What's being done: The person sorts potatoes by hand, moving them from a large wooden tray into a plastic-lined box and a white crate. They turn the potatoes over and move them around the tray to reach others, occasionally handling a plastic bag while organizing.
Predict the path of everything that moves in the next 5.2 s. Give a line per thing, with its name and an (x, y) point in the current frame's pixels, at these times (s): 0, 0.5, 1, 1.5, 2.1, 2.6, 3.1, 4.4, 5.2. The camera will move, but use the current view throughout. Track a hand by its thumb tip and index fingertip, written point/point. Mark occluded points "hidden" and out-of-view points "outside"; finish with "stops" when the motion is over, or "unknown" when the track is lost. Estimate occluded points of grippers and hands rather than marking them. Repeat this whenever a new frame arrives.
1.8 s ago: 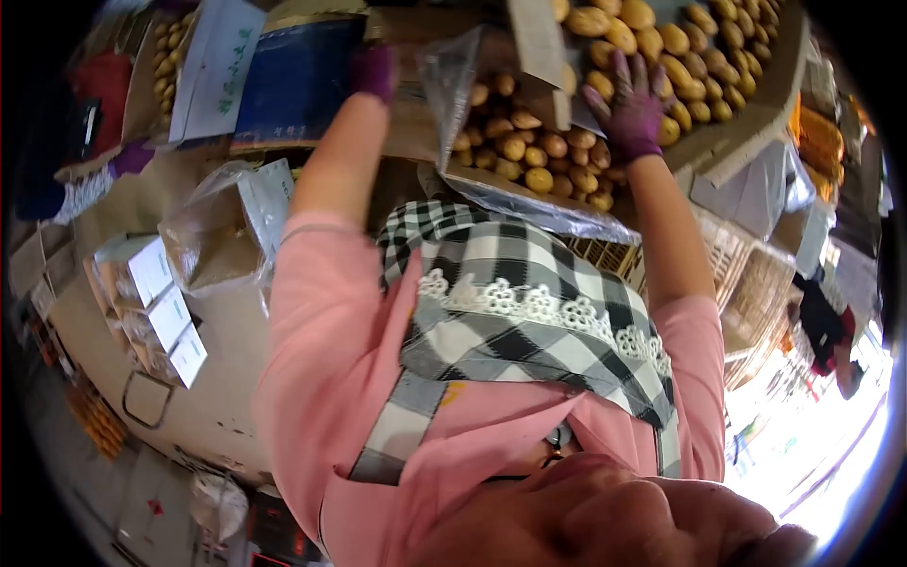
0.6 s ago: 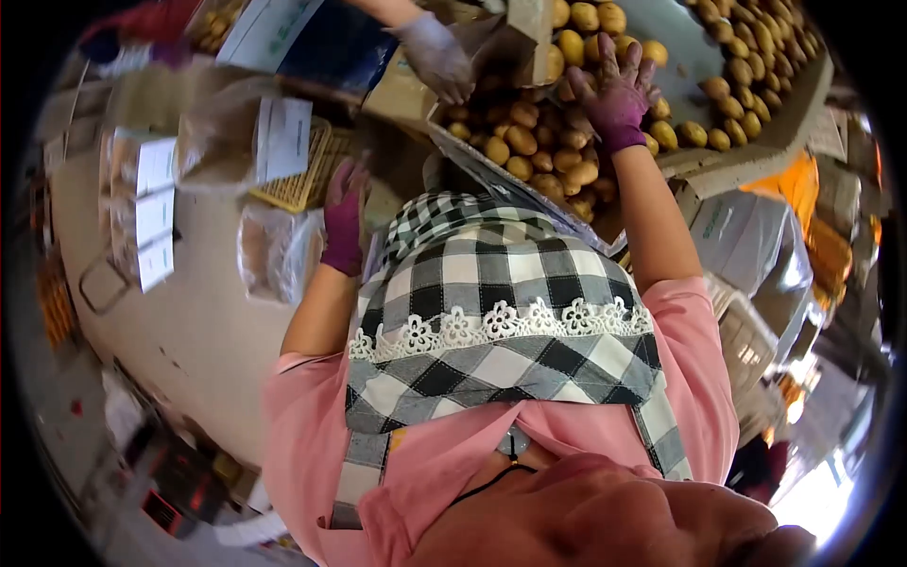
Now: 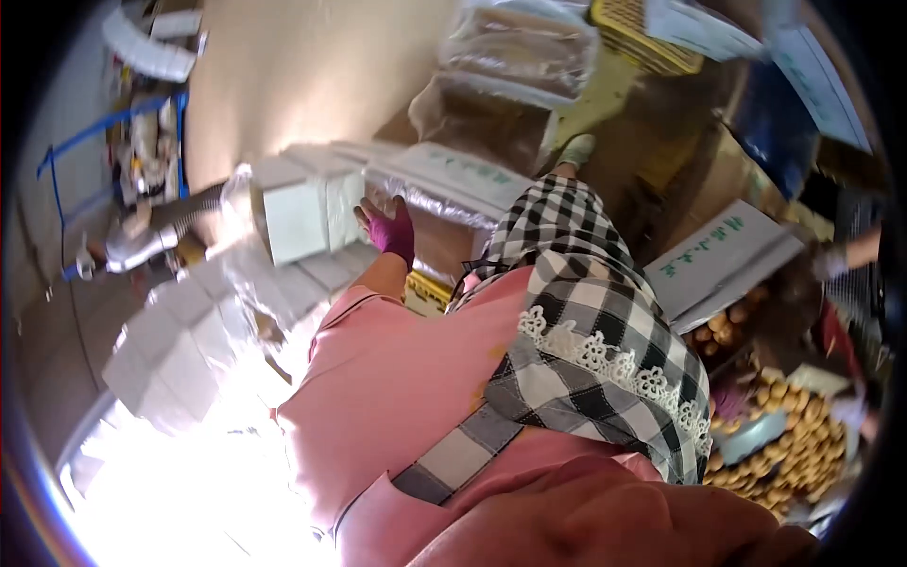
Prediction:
plastic-lined cardboard box: (442, 224) (455, 188) (698, 183) (746, 276) (773, 272) (790, 297) (721, 282) (734, 361) (734, 361)
left hand: (409, 201)/(369, 201) (493, 168)/(484, 165) (632, 235)/(639, 226) (689, 253)/(691, 261) (753, 228)/(752, 242) (769, 251)/(779, 271) (741, 213)/(745, 217) (770, 344)/(736, 344) (763, 345)/(726, 347)
right hand: (745, 368)/(760, 385) (749, 381)/(763, 396) (753, 370)/(766, 385) (761, 346)/(775, 358) (760, 351)/(774, 364) (750, 364)/(767, 375) (745, 366)/(763, 379) (741, 355)/(753, 357) (742, 368)/(758, 373)

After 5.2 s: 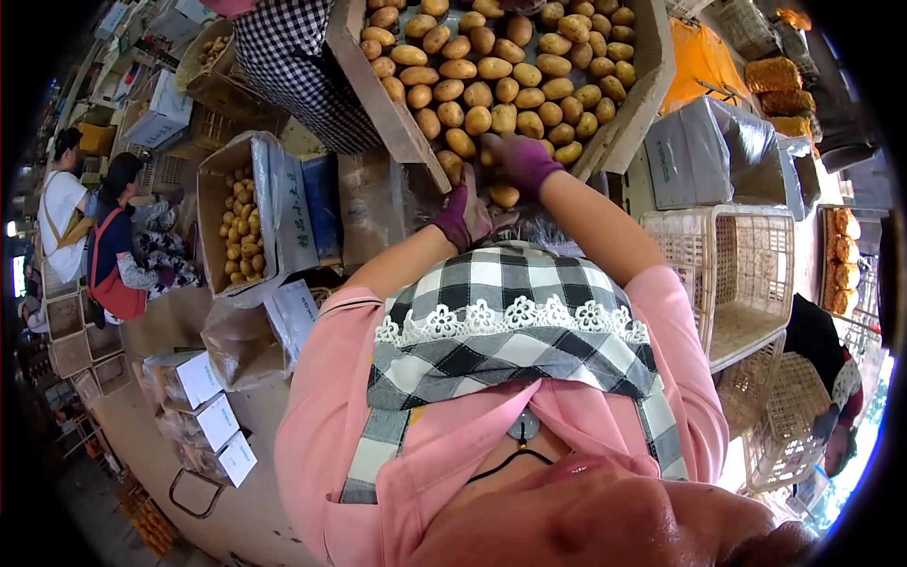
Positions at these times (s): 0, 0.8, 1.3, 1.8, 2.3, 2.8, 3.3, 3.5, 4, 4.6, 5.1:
brownish potato: hidden hidden hidden hidden hidden (539, 140) (745, 33) hidden hidden hidden hidden
left hand: (463, 160)/(496, 177) (450, 164)/(492, 189) (460, 165)/(502, 189) (448, 167)/(490, 172) (450, 165)/(489, 181) (462, 164)/(503, 183) (453, 154)/(498, 169) (453, 163)/(486, 180) (465, 175)/(479, 182) (448, 168)/(483, 168) (448, 172)/(480, 177)
right hand: (501, 169)/(492, 135) (476, 119)/(474, 108) (570, 78)/(603, 58) (501, 181)/(490, 154) (584, 145)/(590, 114) (541, 144)/(544, 138) (704, 32)/(723, 24) (516, 70)/(502, 50) (563, 110)/(559, 93) (503, 147)/(488, 127) (475, 172)/(465, 128)

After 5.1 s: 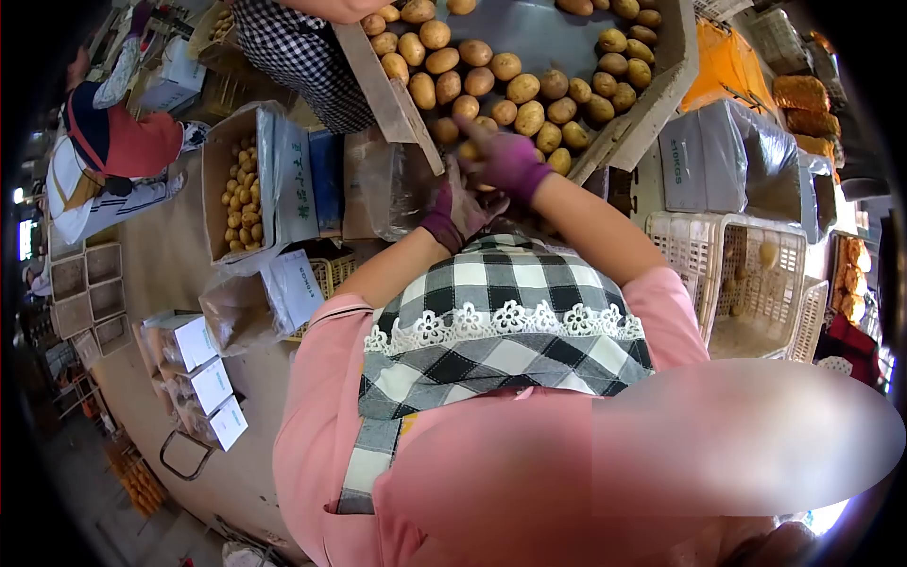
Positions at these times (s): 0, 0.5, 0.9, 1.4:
left hand: (450, 156)/(485, 164) (462, 146)/(506, 172) stops
right hand: (478, 159)/(471, 112) (655, 152)/(661, 128) (558, 117)/(560, 96) (561, 162)/(556, 132)

